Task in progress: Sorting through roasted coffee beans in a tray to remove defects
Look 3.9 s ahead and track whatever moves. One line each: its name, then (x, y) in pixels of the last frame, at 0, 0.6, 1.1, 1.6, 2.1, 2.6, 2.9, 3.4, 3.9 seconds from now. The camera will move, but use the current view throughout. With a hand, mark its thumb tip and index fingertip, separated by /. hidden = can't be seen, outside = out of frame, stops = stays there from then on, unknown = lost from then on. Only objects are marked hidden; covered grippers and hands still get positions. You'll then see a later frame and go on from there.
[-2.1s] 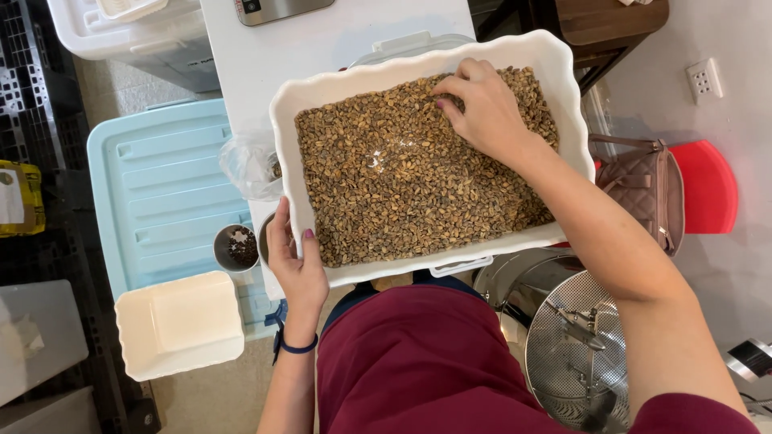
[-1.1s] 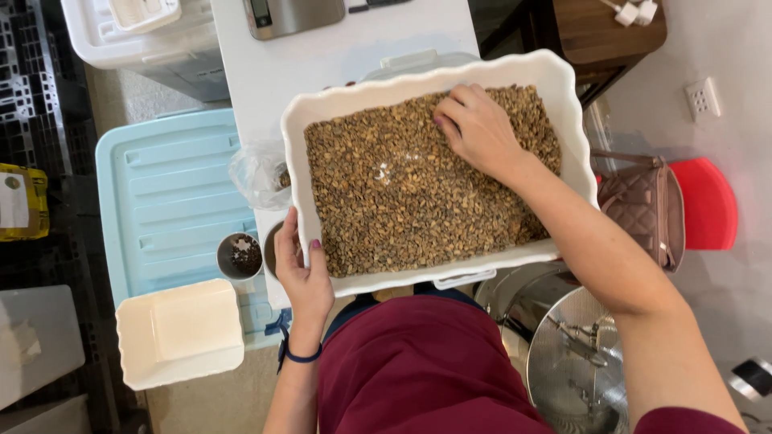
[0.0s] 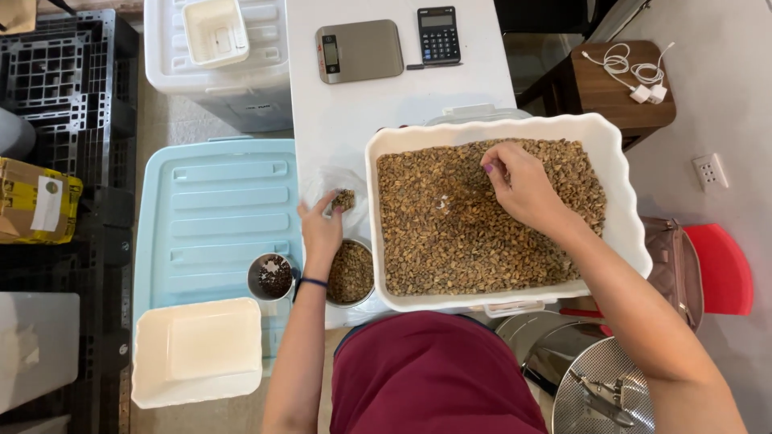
small clear plastic bag of beans: (334, 197) (308, 188) (308, 191) (338, 209) stops
left hand: (337, 209)/(335, 192) (308, 208)/(295, 164) (297, 207)/(292, 172) (331, 218)/(330, 189) (335, 224)/(332, 197) stops
right hand: (491, 167)/(485, 166) (329, 194)/(323, 194) (332, 196)/(316, 196) (484, 175)/(472, 165) (536, 151)/(530, 142) (531, 150)/(528, 148) (522, 166)/(522, 163) (492, 187)/(482, 187) (474, 195)/(465, 196)

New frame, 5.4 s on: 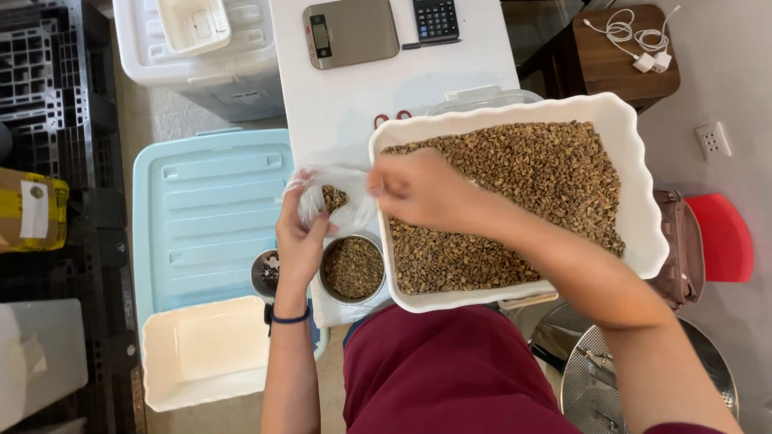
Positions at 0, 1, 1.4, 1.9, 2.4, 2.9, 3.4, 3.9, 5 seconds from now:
small clear plastic bag of beans: (330, 199) (332, 190) (350, 213) (351, 207) (350, 216) (364, 211) (364, 211) (351, 200) (355, 199)
left hand: (320, 216)/(311, 182) (333, 206)/(323, 173) (337, 228)/(334, 199) (347, 221)/(338, 195) (356, 214)/(342, 199) (364, 225)/(355, 200) (355, 224)/(354, 205) (335, 221)/(327, 185) (351, 216)/(336, 182)
right hand: (379, 195)/(375, 201) (347, 218)/(341, 210) (484, 233)/(502, 201) (554, 161)/(544, 161) (562, 163)/(552, 160) (518, 152)/(514, 157) (497, 158)/(501, 154) (499, 144)/(497, 144) (401, 193)/(401, 198)

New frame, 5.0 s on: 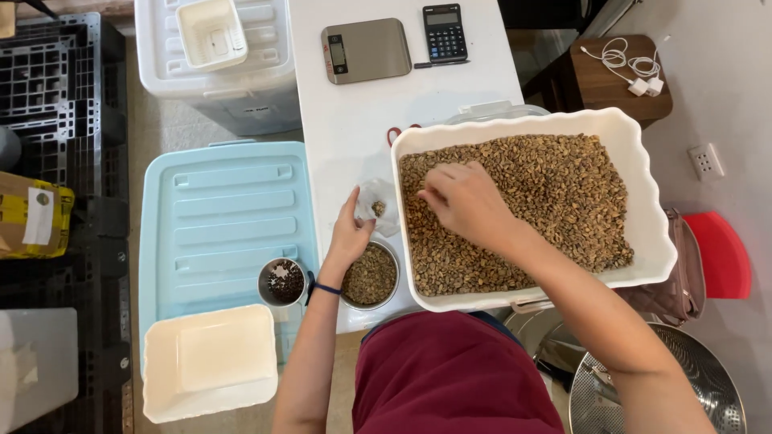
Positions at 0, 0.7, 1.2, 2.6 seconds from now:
small clear plastic bag of beans: (378, 205) (370, 221) stops
left hand: (372, 221)/(358, 189) (330, 258)/(327, 237) (382, 259)/(383, 239) (397, 264)/(400, 254)
right hand: (428, 196)/(428, 202) (512, 219)/(507, 210) (492, 227)/(486, 228) (483, 239)/(477, 236)

